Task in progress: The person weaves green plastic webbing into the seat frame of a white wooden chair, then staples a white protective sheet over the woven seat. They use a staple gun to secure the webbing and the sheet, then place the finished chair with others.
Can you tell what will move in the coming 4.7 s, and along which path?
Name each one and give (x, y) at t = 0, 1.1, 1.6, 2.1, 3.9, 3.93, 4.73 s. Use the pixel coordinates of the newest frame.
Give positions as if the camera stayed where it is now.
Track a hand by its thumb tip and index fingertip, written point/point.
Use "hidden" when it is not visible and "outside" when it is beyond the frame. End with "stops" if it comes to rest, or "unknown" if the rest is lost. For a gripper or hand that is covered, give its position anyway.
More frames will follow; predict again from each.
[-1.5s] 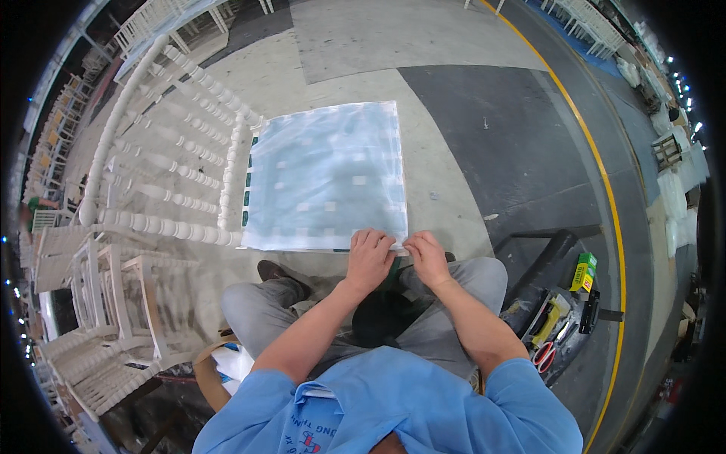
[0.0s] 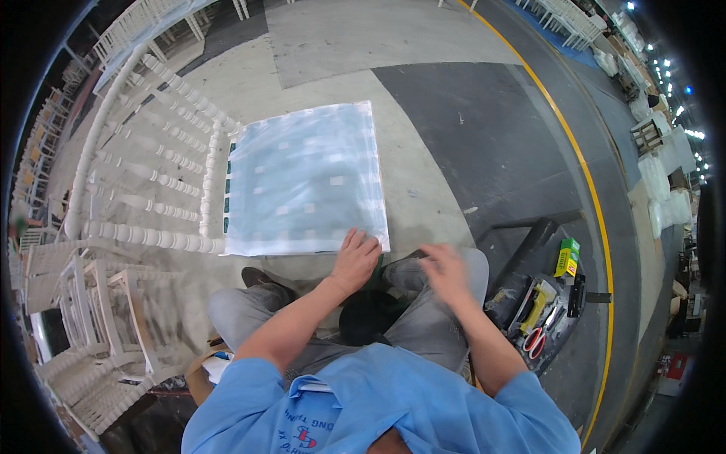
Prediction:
white wooden spindle-back chair: (238, 176) (238, 176) (238, 176) (228, 192) (277, 151) (275, 152) (271, 145)
white translucent protective sheet: (306, 182) (311, 183) (311, 183) (309, 184) (343, 184) stops
yellow pneumatic staple gun: (535, 306) (503, 224) (406, 244) (453, 214) (295, 256) (295, 255) (264, 212)
left hand: (377, 255)/(383, 246) (375, 276)/(389, 250) (376, 279)/(389, 251) (336, 258)/(325, 256) (290, 231)/(290, 236) (291, 231)/(291, 236) (272, 204)/(273, 210)
right hand: (433, 263)/(433, 253) (497, 239)/(499, 226) (423, 258)/(409, 234) (455, 231)/(452, 198) (329, 267)/(299, 247) (328, 267)/(298, 248) (298, 226)/(273, 205)

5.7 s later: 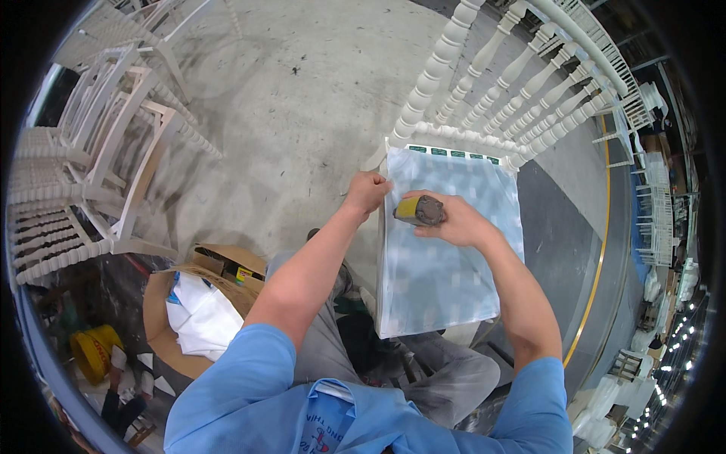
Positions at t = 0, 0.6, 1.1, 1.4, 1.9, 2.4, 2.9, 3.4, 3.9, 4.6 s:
yellow pneumatic staple gun: (421, 211) (420, 189) (445, 201) (471, 212) (467, 209) (467, 209) (466, 214) (463, 188) (428, 170) (471, 219)
left hand: (394, 183)/(389, 191) (395, 169)/(388, 170) (397, 171)/(393, 173) (393, 163)/(392, 166) (390, 162)/(391, 166) (391, 168)/(386, 169) (389, 162)/(386, 166) (393, 160)/(383, 165) (388, 157)/(380, 160) (400, 160)/(375, 150)
right hand: (420, 236)/(407, 199) (417, 214)/(409, 180) (432, 203)/(432, 193) (470, 199)/(472, 206) (405, 166)/(397, 157) (415, 155)/(416, 152) (464, 214)/(474, 207) (447, 191)/(451, 174) (409, 177)/(414, 170) (458, 206)/(458, 206)

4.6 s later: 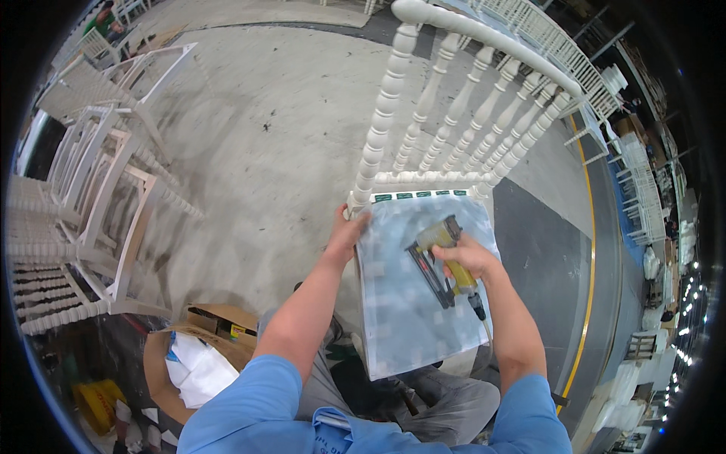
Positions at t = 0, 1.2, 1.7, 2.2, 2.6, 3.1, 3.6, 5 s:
white wooden spindle-back chair: (427, 202) (445, 228) (449, 238) (459, 220) (501, 205) (644, 168) (639, 165) (590, 77)
white translucent protective sheet: (424, 284) (454, 308) (451, 302) (443, 289) (474, 287) (623, 243) (647, 228) (593, 101)
yellow pneumatic staple gun: (444, 260) (502, 452) (498, 452) (498, 452) (498, 452) hidden hidden hidden
left hand: (373, 212)/(350, 203) (372, 289)/(370, 297) (345, 146)/(323, 132) outside/(395, 22) outside unknown
right hand: (430, 249)/(431, 249) (521, 440)/(511, 438) (519, 439)/(524, 435) (460, 359)/(458, 354) (501, 345)/(481, 328) (645, 306)/(630, 284) (668, 311)/(647, 298) (613, 135)/(602, 134)

